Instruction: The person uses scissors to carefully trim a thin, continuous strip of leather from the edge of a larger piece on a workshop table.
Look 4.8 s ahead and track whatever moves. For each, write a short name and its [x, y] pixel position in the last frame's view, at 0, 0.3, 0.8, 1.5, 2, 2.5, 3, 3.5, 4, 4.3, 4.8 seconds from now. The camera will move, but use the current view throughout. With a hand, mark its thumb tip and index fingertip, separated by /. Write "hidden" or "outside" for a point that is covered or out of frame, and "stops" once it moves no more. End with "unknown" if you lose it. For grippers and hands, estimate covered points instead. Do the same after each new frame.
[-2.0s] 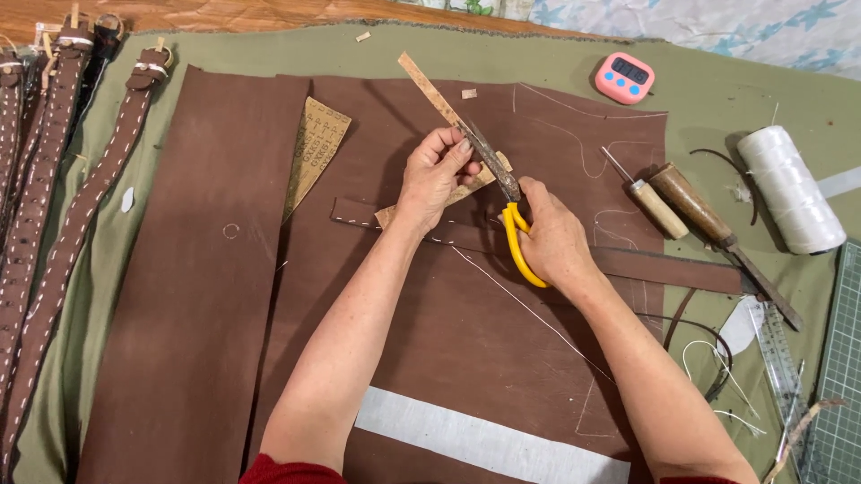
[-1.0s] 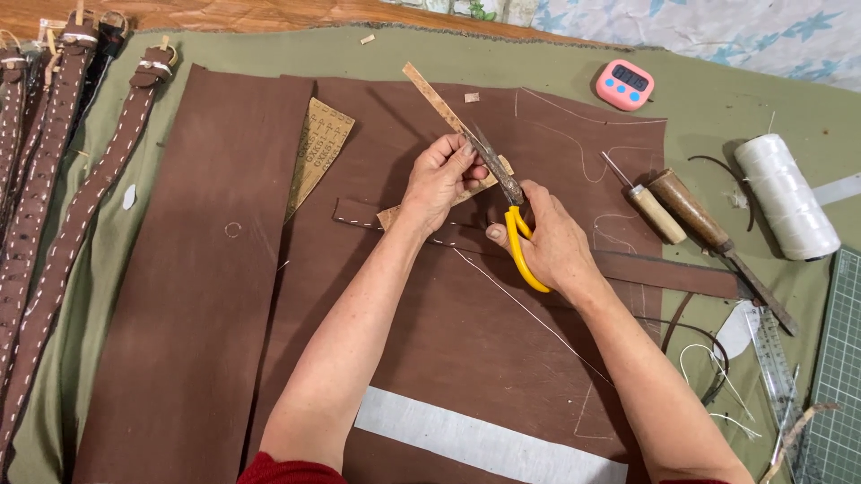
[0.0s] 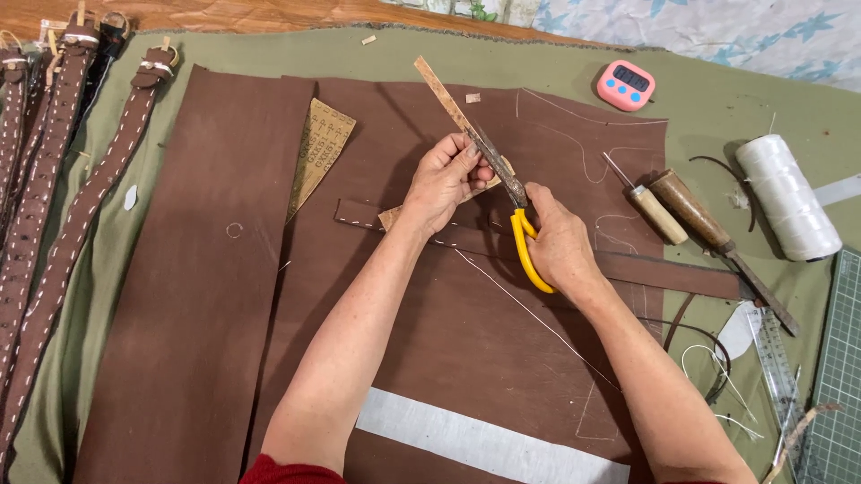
left hand: [478, 146]/[479, 149] [477, 146]/[478, 149] [485, 148]/[492, 125] [492, 147]/[498, 133] [493, 145]/[498, 134] [487, 144]/[492, 134] [492, 145]/[496, 135] [495, 147]/[497, 136] [455, 129]/[464, 133] [471, 137]/[472, 138] [474, 142]/[473, 144]
right hand: [521, 238]/[523, 189] [521, 236]/[523, 190] [518, 236]/[521, 188] [519, 237]/[518, 190] [509, 231]/[518, 190] [514, 238]/[518, 190] [515, 236]/[518, 191] [510, 231]/[518, 193] [506, 225]/[523, 193] [506, 226]/[522, 191] [496, 226]/[522, 188]

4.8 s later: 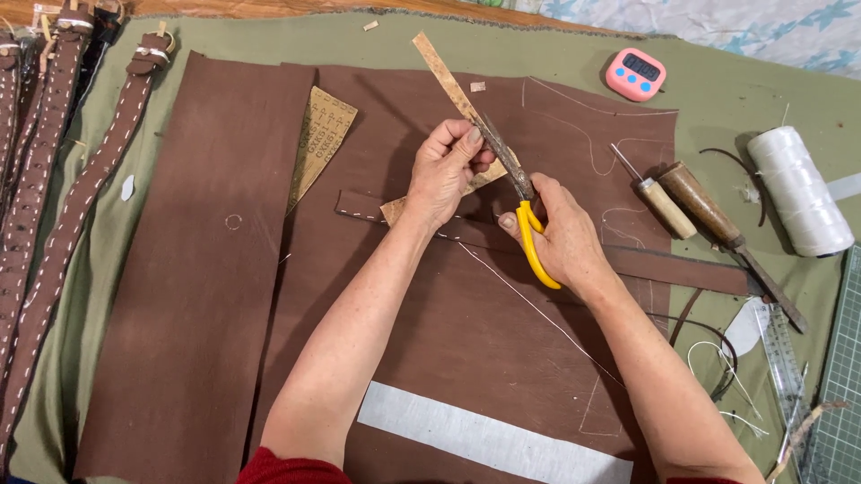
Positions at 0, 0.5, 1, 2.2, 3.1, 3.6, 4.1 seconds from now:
yellow-handled scissors: [525, 196] [522, 197] [523, 198] [550, 178] [573, 163] [571, 161] [564, 168]
narrow mottled tan strip: [451, 87] [452, 86] [453, 85] [489, 103] [504, 145] [500, 156] [477, 96]
left hand: [479, 130]/[478, 133] [478, 132]/[475, 134] [477, 133]/[475, 135] [511, 152]/[507, 153] [538, 188]/[527, 187] [489, 138]/[488, 125] [469, 122]/[465, 111]
right hand: [501, 218]/[527, 178] [506, 216]/[527, 182] [496, 219]/[527, 180] [527, 195]/[551, 166] [540, 197]/[566, 153] [540, 196]/[564, 152] [539, 185]/[561, 154]

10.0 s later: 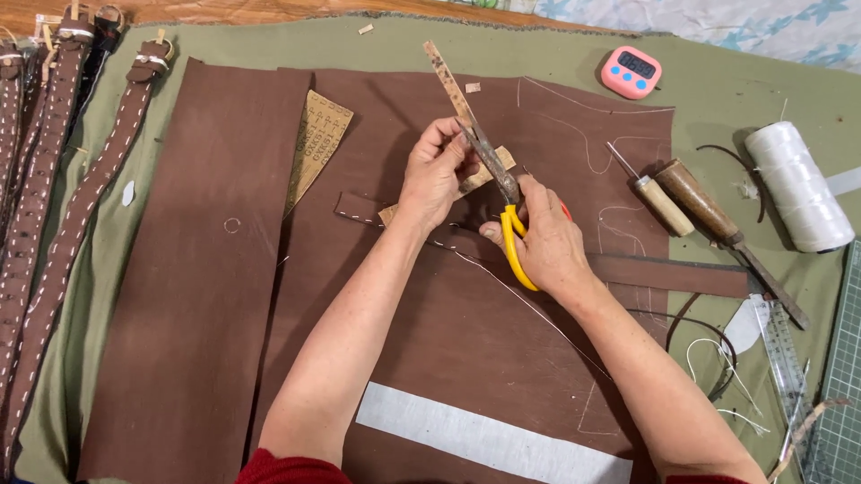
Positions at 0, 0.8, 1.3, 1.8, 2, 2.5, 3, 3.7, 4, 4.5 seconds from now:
yellow-handled scissors: [511, 198] [519, 196] [516, 195] [518, 194] [517, 196] [515, 196] [525, 191] [517, 197] [527, 191] [517, 197]
narrow mottled tan strip: [456, 97] [476, 103] [468, 101] [472, 115] [464, 115] [469, 120] [492, 139] [472, 124] [498, 142] [475, 126]
left hand: [469, 133]/[469, 130] [486, 143]/[484, 140] [480, 137]/[480, 136] [488, 145]/[484, 139] [472, 131]/[472, 126] [473, 134]/[472, 132] [500, 149]/[496, 148] [477, 136]/[474, 135] [501, 153]/[497, 151] [479, 135]/[479, 133]
right hand: [483, 227]/[515, 182] [489, 216]/[522, 179] [486, 223]/[522, 180] [493, 214]/[519, 185] [493, 217]/[519, 187] [486, 225]/[520, 179] [496, 213]/[526, 179] [489, 224]/[521, 183] [499, 211]/[526, 184] [485, 224]/[521, 183]

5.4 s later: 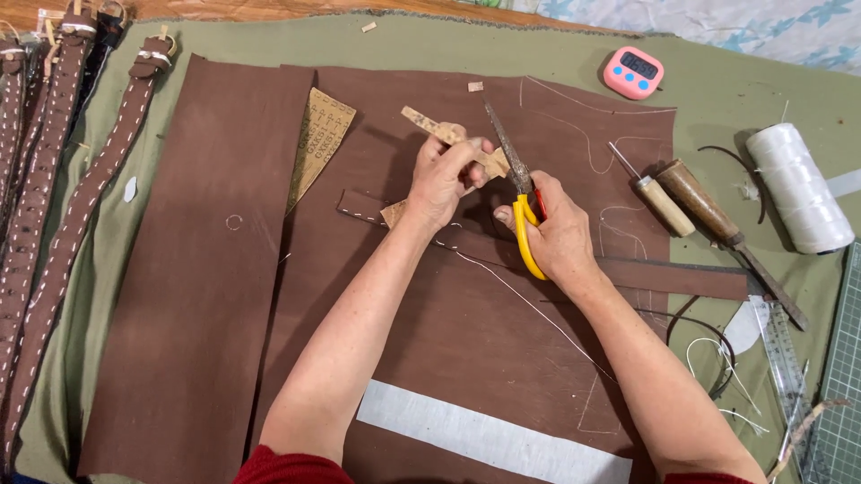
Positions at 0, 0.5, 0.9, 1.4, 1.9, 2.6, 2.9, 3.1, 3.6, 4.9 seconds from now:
narrow mottled tan strip: [452, 137] [448, 133] [440, 110] [428, 103] [424, 96] [430, 91] [430, 89] [431, 88] [436, 89] [447, 92]
left hand: [481, 142]/[468, 144] [475, 137]/[471, 118] [455, 116]/[458, 108] [453, 119]/[443, 96] [445, 112]/[436, 90] [452, 118]/[449, 91] [452, 118]/[449, 91] [451, 118]/[449, 92] [455, 121]/[453, 92] [465, 120]/[476, 107]
right hand: [496, 209]/[527, 175] [489, 220]/[518, 180] [495, 208]/[522, 167] [492, 224]/[520, 174] [488, 225]/[517, 176] [490, 222]/[517, 177] [489, 222]/[516, 179] [489, 222]/[516, 180] [488, 224]/[516, 181] [517, 229]/[520, 180]

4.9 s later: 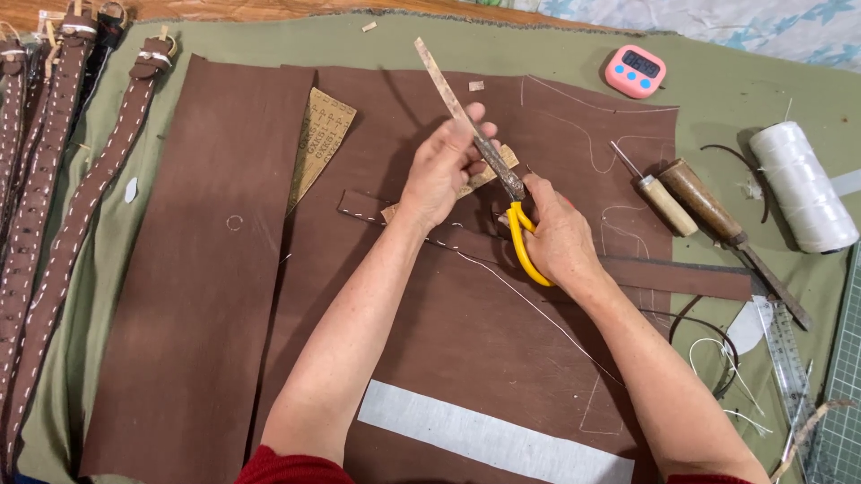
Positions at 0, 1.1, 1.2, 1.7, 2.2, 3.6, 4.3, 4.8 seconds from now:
narrow mottled tan strip: [447, 93] [447, 89] [446, 90] [445, 87] [442, 86] [436, 97] [427, 109] [427, 112]
left hand: [465, 121]/[476, 107] [503, 145]/[507, 131] [503, 146]/[507, 132] [508, 146]/[510, 132] [509, 146]/[512, 130] [476, 130]/[491, 119] [508, 141]/[506, 161] [514, 144]/[509, 161]

